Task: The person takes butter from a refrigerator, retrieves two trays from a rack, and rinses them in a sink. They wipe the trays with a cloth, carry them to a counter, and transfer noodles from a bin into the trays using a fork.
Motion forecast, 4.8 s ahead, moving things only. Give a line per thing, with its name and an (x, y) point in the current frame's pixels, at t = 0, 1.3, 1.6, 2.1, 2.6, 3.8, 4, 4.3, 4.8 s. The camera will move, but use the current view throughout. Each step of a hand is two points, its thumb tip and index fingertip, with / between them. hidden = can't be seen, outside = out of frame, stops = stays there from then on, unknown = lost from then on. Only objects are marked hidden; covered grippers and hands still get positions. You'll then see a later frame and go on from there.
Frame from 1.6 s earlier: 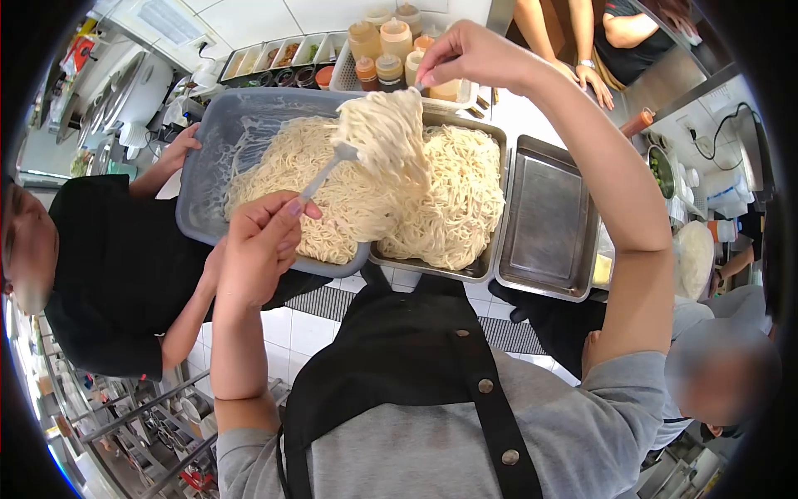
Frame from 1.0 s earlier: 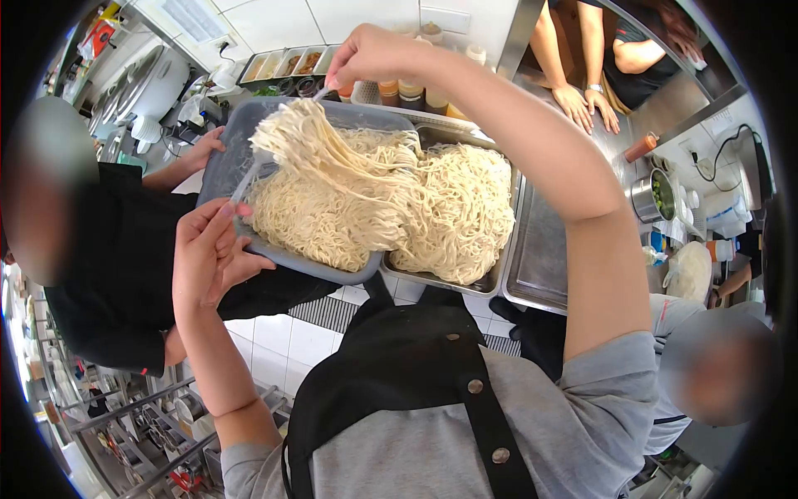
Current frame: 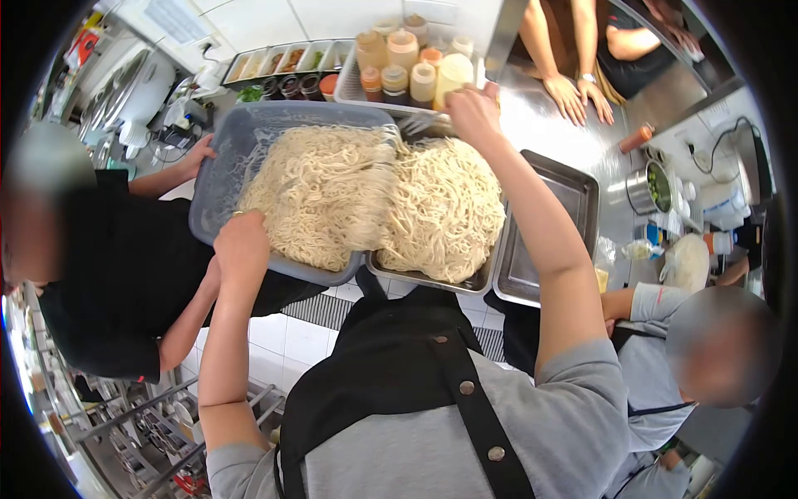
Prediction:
metal fork: hidden hidden (378, 243) (380, 218) (427, 211) hidden hidden hidden hidden
metal fork: (428, 120) hidden (421, 167) (439, 133) (478, 143) (488, 206) (489, 215) (503, 238) (516, 260)
bunch of cooked noodles: (355, 190) (355, 190) (392, 197) (411, 174) (432, 183) (438, 210) (436, 214) stops
left hand: (258, 224)/(258, 226) (354, 290)/(355, 291) (369, 255)/(370, 262) (365, 234)/(373, 243) (417, 225)/(417, 225) (434, 273)/(433, 272) (427, 273)/(425, 272) (418, 261)/(417, 262) (412, 255)/(411, 254)
right hand: (449, 109)/(450, 109) (416, 168)/(416, 168) (432, 160)/(433, 156) (455, 123)/(453, 117) (493, 132)/(497, 130) (512, 195)/(508, 191) (516, 223)/(512, 223) (520, 251)/(519, 251) (528, 285)/(528, 281)

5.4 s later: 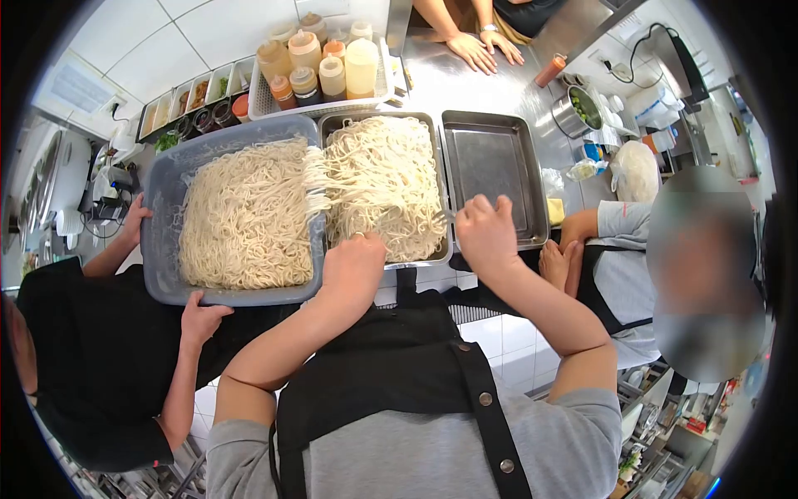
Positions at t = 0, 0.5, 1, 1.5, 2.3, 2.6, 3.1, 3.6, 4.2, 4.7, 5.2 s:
metal fork: hidden hidden (330, 246) (329, 227) (234, 245) (201, 258) (233, 258) (254, 249) (273, 231) (285, 219) (297, 228)
metal fork: (450, 213) (395, 193) (358, 122) (333, 150) (248, 156) (203, 172) (297, 188) (285, 157) (302, 139) (357, 180) (400, 188)
left hand: (365, 254)/(363, 252) (363, 263)/(362, 258) (346, 282)/(338, 278) (330, 270)/(328, 266) (224, 293)/(221, 274) (200, 298)/(198, 285) (224, 298)/(221, 290) (241, 288)/(240, 277) (258, 270)/(256, 258) (269, 263)/(267, 250) (281, 274)/(279, 260)
right hand: (463, 229)/(465, 227) (423, 199)/(421, 197) (382, 112)/(379, 118) (342, 140)/(338, 140) (255, 136)/(249, 138) (208, 150)/(208, 150) (311, 156)/(311, 156) (304, 130)/(302, 130) (322, 115)/(319, 117) (383, 165)/(378, 168) (425, 175)/(417, 176)

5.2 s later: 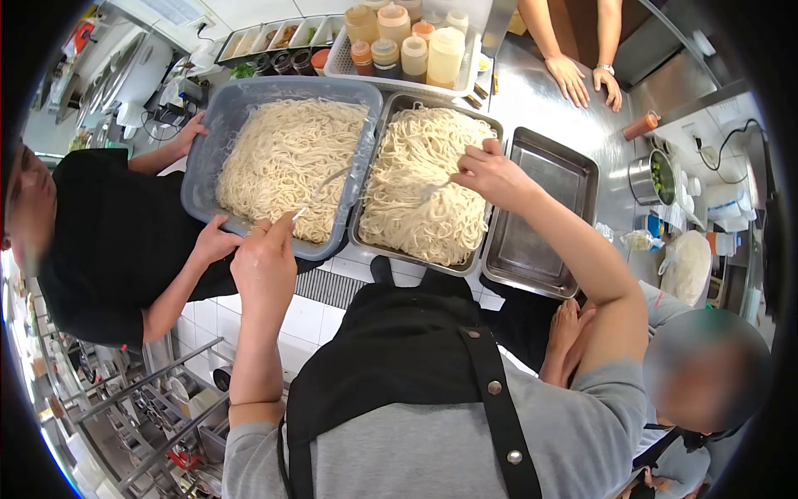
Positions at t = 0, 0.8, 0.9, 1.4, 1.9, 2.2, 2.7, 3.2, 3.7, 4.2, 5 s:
metal fork: (318, 192) (376, 219) (395, 211) (410, 215) (416, 217) (419, 220) (384, 210) (371, 210) (377, 217) (426, 215) (412, 226)
metal fork: (440, 187) (434, 148) (444, 157) (490, 203) (490, 222) (494, 216) (463, 120) (449, 137) (493, 204) (496, 252) (449, 261)
left hand: (287, 229)/(291, 216) (352, 247)/(361, 229) (369, 242)/(379, 220) (380, 247)/(391, 223) (395, 245)/(410, 223) (393, 242)/(405, 225) (353, 242)/(368, 219) (354, 235)/(363, 220) (357, 247)/(365, 233) (403, 236)/(421, 222) (371, 240)/(386, 229)
right hand: (469, 184)/(461, 181) (472, 135)/(462, 140) (473, 140)/(465, 146) (515, 191)/(510, 194) (511, 225)/(510, 225) (528, 215)/(521, 212) (489, 127)/(486, 129) (477, 149)/(474, 149) (528, 225)/(522, 219) (518, 283)/(518, 267) (435, 291)/(447, 274)

